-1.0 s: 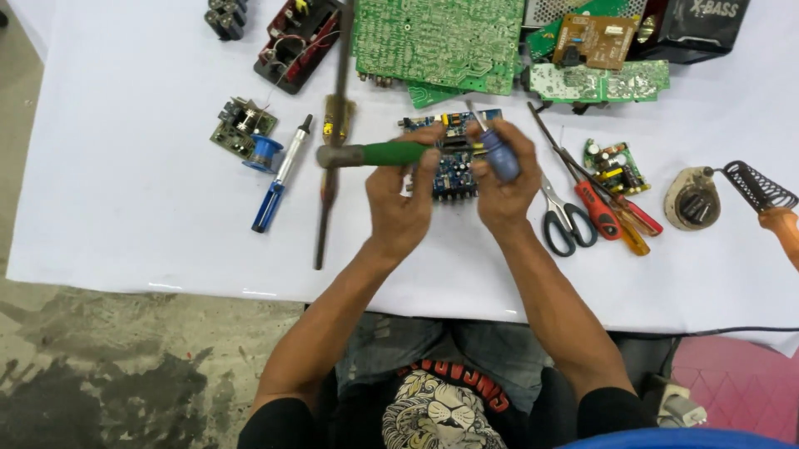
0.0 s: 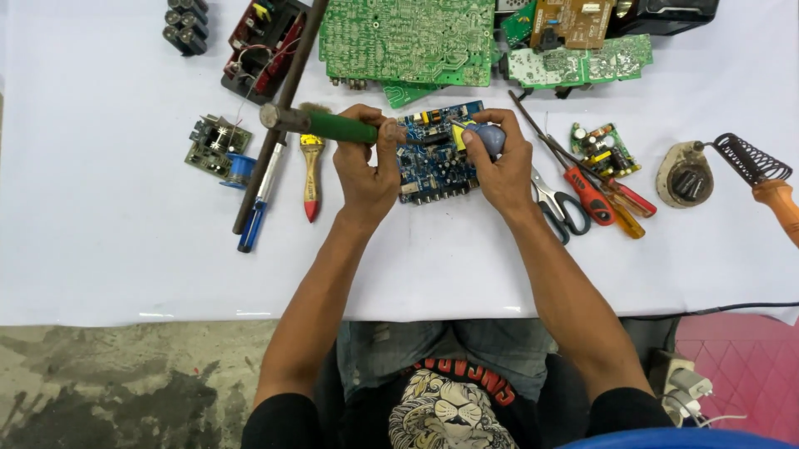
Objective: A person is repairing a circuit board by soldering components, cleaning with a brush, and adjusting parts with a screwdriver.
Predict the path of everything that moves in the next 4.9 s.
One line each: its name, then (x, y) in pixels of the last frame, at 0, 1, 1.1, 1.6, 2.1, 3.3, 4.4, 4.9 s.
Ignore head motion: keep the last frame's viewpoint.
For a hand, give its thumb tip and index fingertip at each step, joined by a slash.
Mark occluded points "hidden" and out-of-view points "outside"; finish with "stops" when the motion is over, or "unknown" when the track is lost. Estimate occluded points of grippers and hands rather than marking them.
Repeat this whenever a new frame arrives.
T-handle wrench with green grip: (318, 123) (350, 154) (350, 154) (337, 148) (337, 144) (305, 133) (348, 196) (316, 168)
stubby blue screwdriver: (483, 137) (563, 168) (557, 171) (548, 175) stops
long screwdriver with red and black handle: (577, 181) (577, 181) (577, 181) (578, 179) (607, 169) (541, 121) (549, 155) (549, 152)
left hand: (386, 124)/(382, 113) (408, 134)/(415, 131) (406, 133)/(415, 133) (394, 130)/(401, 128) (390, 135)/(396, 127) (392, 129)/(399, 133) (413, 146)/(419, 140) (418, 159)/(424, 157)
right hand: (467, 133)/(475, 118) (554, 180)/(546, 152) (561, 189)/(549, 165) (593, 216)/(608, 189) (632, 194)/(651, 177) (464, 136)/(459, 140) (470, 145)/(462, 146) (473, 146)/(467, 152)

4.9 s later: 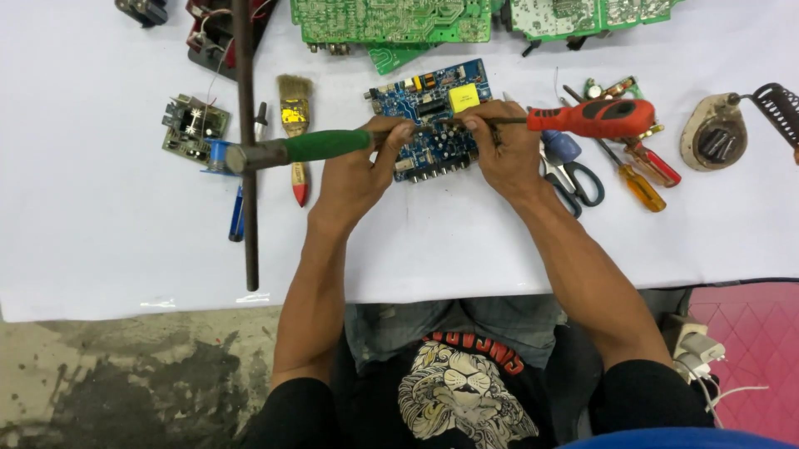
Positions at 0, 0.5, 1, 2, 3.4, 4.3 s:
T-handle wrench with green grip: (293, 150) (355, 202) (327, 184) (334, 157) (333, 158) (316, 145)
long screwdriver with red and black handle: (556, 118) (561, 120) (582, 103) (587, 89) (564, 117) (574, 107)
left hand: (407, 132)/(414, 128) (428, 137)/(433, 132) (416, 134)/(421, 131) (420, 132)/(424, 132) (410, 120)/(414, 123) (384, 112)/(390, 120)
right hand: (470, 111)/(463, 118) (471, 113)/(461, 118) (486, 105)/(475, 114) (493, 98)/(485, 113) (472, 106)/(460, 111) (479, 102)/(468, 110)

